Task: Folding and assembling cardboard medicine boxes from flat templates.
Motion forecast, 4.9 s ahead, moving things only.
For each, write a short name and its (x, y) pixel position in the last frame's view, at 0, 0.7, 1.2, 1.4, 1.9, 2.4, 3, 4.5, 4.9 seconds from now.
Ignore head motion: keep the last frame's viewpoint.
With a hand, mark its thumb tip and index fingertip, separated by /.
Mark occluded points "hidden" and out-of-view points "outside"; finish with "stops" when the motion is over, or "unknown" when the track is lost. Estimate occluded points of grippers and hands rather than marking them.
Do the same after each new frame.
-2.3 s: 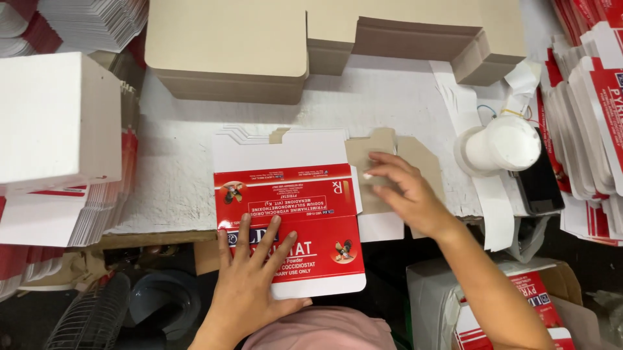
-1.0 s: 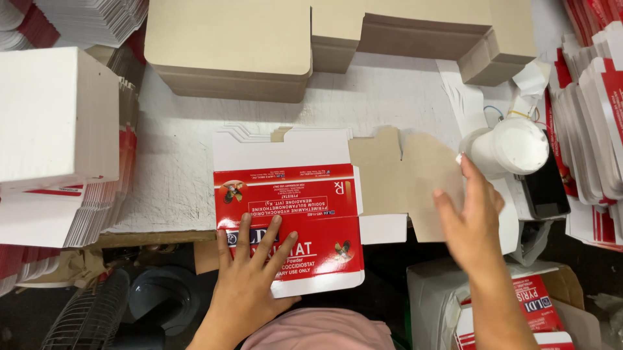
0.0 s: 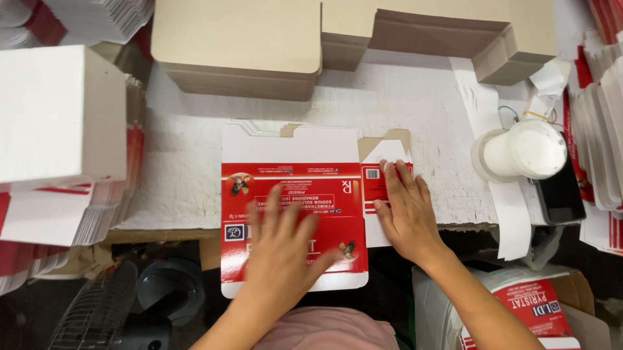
red and white medicine carton: (311, 206) (309, 212) (308, 207) (309, 208) (282, 251) (344, 269) hidden hidden hidden
red and white medicine carton: (307, 17) outside outside (234, 26) (160, 210) (206, 193) (334, 215) (316, 206) (322, 207)
left hand: (334, 262)/(312, 217) (373, 215)/(373, 180) (372, 216)/(370, 178) (372, 216)/(371, 182) (374, 222)/(365, 200) (354, 227)/(337, 196) (266, 224)/(268, 178) (270, 221)/(258, 181) (271, 220)/(259, 180)
right hand: (377, 202)/(389, 163) (355, 51)/outside outside (421, 69)/(447, 19) (314, 214)/(306, 178) (379, 200)/(397, 160) (379, 195)/(390, 161) (383, 184)/(366, 169) (391, 218)/(369, 202)

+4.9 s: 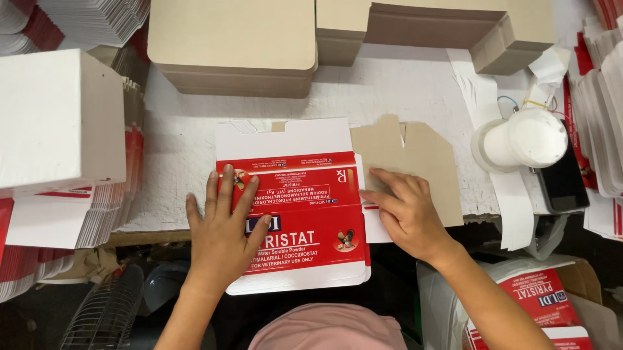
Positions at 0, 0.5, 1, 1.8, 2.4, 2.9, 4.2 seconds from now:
red and white medicine carton: (316, 202) (323, 203) (312, 202) (305, 203) (306, 201) (307, 201) (307, 252)
red and white medicine carton: (307, 17) (307, 17) (307, 17) (307, 17) outside hidden (174, 197)
left hand: (268, 218)/(254, 179) (269, 220)/(256, 180) (271, 220)/(259, 179) (370, 211)/(365, 174) (372, 214)/(366, 176) (371, 212)/(364, 174) (234, 249)/(236, 221)
right hand: (387, 211)/(364, 196) (456, 183)/(471, 155) (380, 198)/(394, 156) (375, 197)/(394, 151) (328, 32)/outside unknown

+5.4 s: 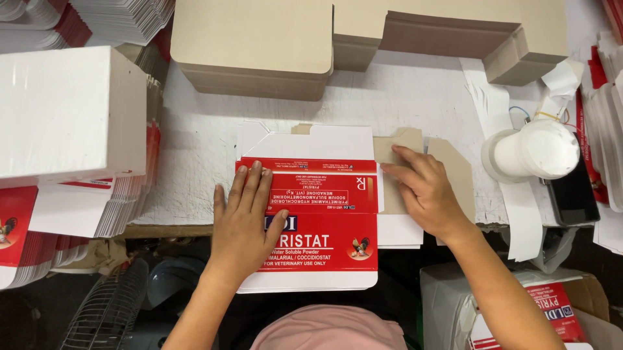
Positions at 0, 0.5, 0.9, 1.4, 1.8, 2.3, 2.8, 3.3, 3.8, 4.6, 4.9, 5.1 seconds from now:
red and white medicine carton: (326, 206) (328, 206) (330, 206) (337, 209) (324, 206) (323, 203) (319, 204) (321, 208) (317, 210) (290, 256) (290, 260) (285, 270)
red and white medicine carton: (326, 17) (326, 17) (326, 17) (326, 17) (326, 17) (326, 17) (326, 17) outside outside (196, 185) (199, 185) (204, 187)
left hand: (284, 213)/(265, 173) (284, 214)/(265, 173) (284, 213)/(266, 173) (283, 219)/(264, 178) (281, 220)/(261, 180) (289, 218)/(266, 177) (380, 218)/(379, 182) (379, 222)/(378, 185) (382, 222)/(379, 185) (381, 226)/(377, 191) (380, 223)/(369, 200) (361, 217)/(360, 204)
right hand: (402, 182)/(386, 166) (400, 183)/(382, 170) (406, 219)/(383, 203) (462, 197)/(479, 164) (393, 210)/(404, 169) (386, 204)/(400, 167) (392, 179)/(410, 133) (358, 38)/outside outside (386, 203)/(393, 150) (390, 205)/(399, 166) (389, 212)/(408, 176)

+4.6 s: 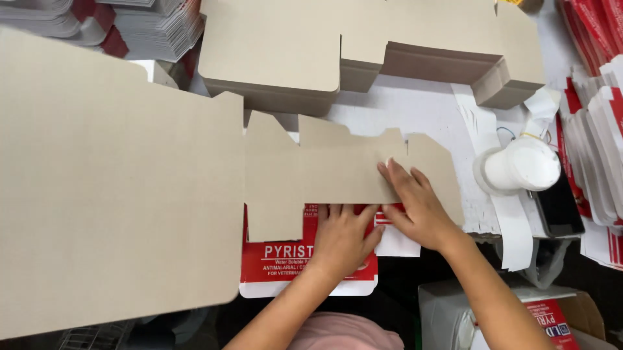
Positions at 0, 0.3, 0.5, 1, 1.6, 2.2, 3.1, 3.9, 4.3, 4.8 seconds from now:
red and white medicine carton: (297, 253) (297, 256) (292, 265) (322, 254) hidden hidden hidden hidden hidden hidden
red and white medicine carton: (209, 185) (213, 184) (218, 187) (283, 183) (333, 211) (334, 212) (333, 211) (330, 209) (333, 210) (334, 213)
left hand: (382, 230)/(378, 197) (380, 226)/(370, 205) (362, 221)/(362, 209) (263, 214)/(261, 179) (296, 220)/(274, 177) (296, 223)/(275, 181) stops
right hand: (386, 208)/(392, 158) (390, 210)/(399, 172) (389, 217)/(406, 181) (384, 222)/(410, 176) (395, 216)/(416, 176) (496, 183)/(523, 167) (471, 196)/(459, 177) (395, 200)/(382, 188) (399, 228)/(381, 213) (485, 216)/(482, 180)

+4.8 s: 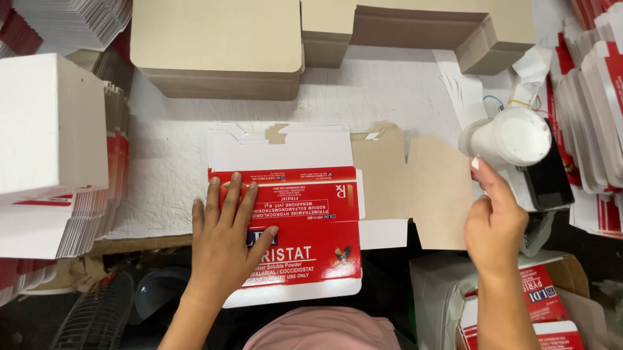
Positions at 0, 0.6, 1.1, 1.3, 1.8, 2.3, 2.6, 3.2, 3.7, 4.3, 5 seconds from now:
red and white medicine carton: (313, 212) (301, 209) (303, 209) (302, 208) (302, 209) (301, 213) (279, 259) (280, 264) (301, 258) hidden hidden
red and white medicine carton: (294, 17) (294, 17) (294, 17) (294, 17) outside outside (96, 172) (173, 215) (178, 207) (306, 213) (307, 212)
left hand: (275, 228)/(251, 184) (274, 228)/(249, 185) (345, 213)/(334, 169) (365, 219)/(362, 180) (364, 221)/(359, 182) (364, 222)/(358, 182) (365, 223)/(356, 190) (364, 226)/(354, 206) (238, 266)/(237, 248) (250, 222)/(230, 182) (261, 227)/(231, 182)
right hand: (475, 199)/(470, 161) (372, 208)/(385, 169) (372, 209)/(390, 168) (385, 194)/(417, 147) (316, 41)/outside outside (271, 191)/(242, 149) (369, 199)/(381, 156) (363, 197)/(383, 154) (376, 189)/(393, 145) (370, 186)/(353, 171)

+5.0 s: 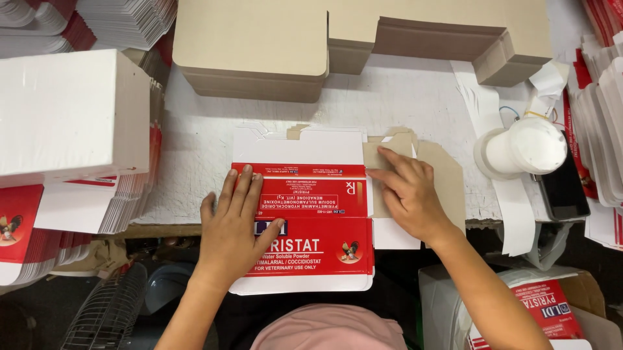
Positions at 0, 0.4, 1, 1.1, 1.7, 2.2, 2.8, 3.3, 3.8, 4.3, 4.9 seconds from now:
red and white medicine carton: (326, 209) (325, 209) (326, 208) (326, 208) (321, 209) (321, 203) (315, 208) (319, 210) (317, 211) (278, 263) (336, 256)
red and white medicine carton: (323, 19) (323, 19) (323, 19) (323, 19) (323, 19) (323, 19) (323, 19) outside outside (185, 196) (233, 186)
left hand: (280, 221)/(255, 176) (280, 220)/(255, 176) (281, 221)/(256, 175) (281, 221)/(256, 175) (280, 221)/(256, 177) (282, 221)/(256, 176) (372, 220)/(372, 184) (375, 224)/(375, 186) (374, 222)/(373, 185) (375, 222)/(367, 203) (323, 222)/(322, 206)
right hand: (387, 189)/(372, 174) (389, 189)/(371, 172) (394, 229)/(372, 211) (395, 230)/(373, 213) (405, 205)/(412, 167) (386, 206)/(404, 167) (381, 206)/(402, 165) (359, 50)/outside outside (281, 237)/(249, 196) (373, 197)/(390, 155)

